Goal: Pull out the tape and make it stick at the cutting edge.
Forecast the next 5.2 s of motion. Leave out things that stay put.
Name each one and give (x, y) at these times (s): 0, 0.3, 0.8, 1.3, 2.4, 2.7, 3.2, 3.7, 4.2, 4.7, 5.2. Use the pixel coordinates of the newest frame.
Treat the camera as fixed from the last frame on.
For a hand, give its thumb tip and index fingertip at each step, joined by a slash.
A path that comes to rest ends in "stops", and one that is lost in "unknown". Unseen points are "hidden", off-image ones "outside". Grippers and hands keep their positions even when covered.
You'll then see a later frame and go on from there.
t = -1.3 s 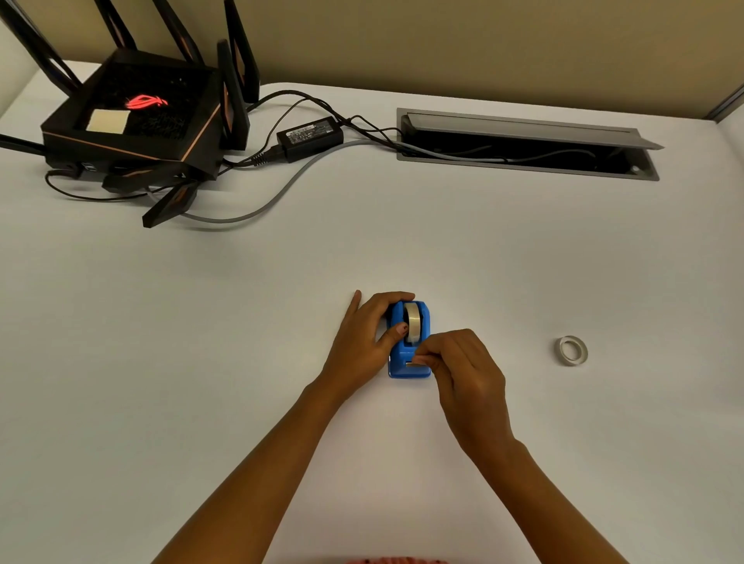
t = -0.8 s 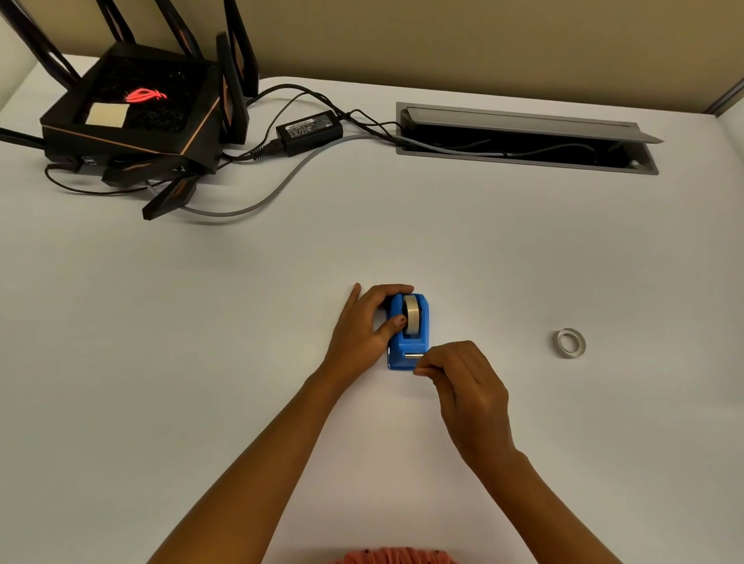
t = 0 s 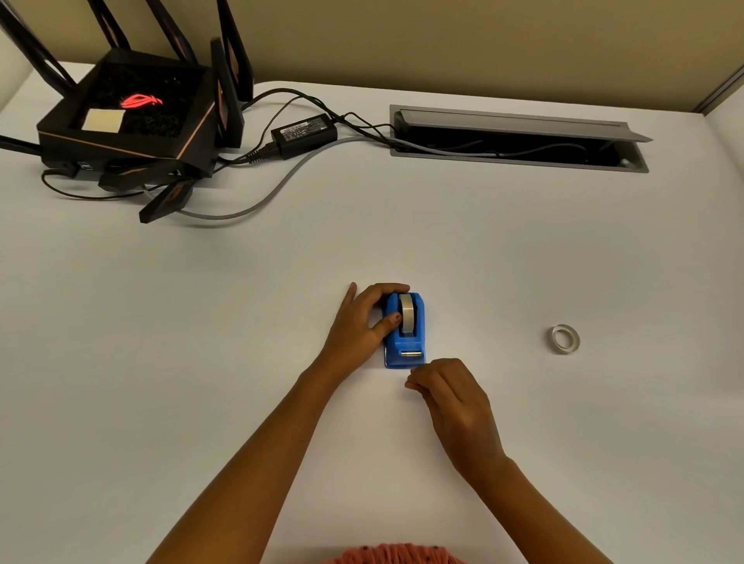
left hand: (394, 305)/(405, 288) (413, 316)/(410, 290) (406, 292)/(410, 286) stops
right hand: (415, 383)/(415, 376) (413, 382)/(414, 374) (413, 378)/(414, 369) (413, 378)/(413, 371) (410, 378)/(410, 369) (414, 370)/(415, 368) (406, 368)/(411, 375) (411, 368)/(417, 366) (407, 358)/(437, 335) (402, 357)/(433, 326) (395, 366)/(434, 309)

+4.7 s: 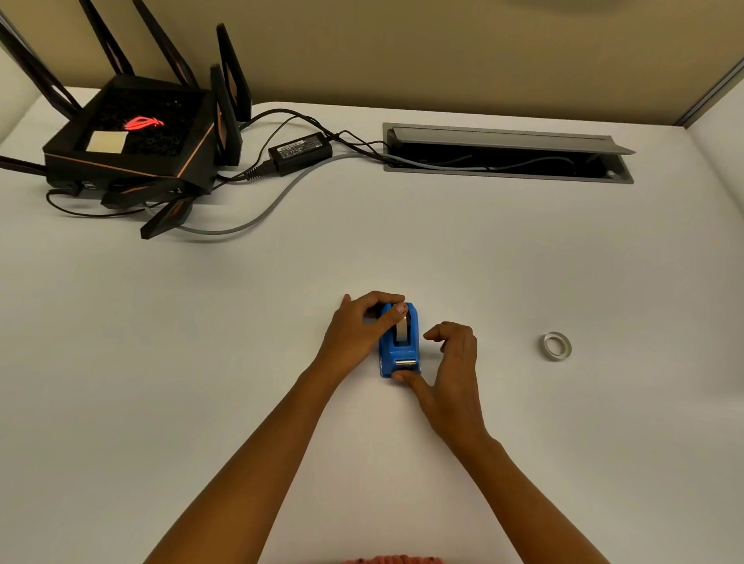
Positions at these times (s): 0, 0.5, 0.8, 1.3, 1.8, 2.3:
left hand: (400, 304)/(402, 297) (401, 301)/(404, 296) (403, 310)/(403, 295) (402, 306)/(404, 296) (388, 308)/(391, 293) (378, 304)/(379, 289)
right hand: (397, 367)/(427, 335) (390, 375)/(427, 318) (384, 369)/(425, 307) (383, 368)/(422, 308) (397, 374)/(426, 320) (425, 374)/(427, 329)

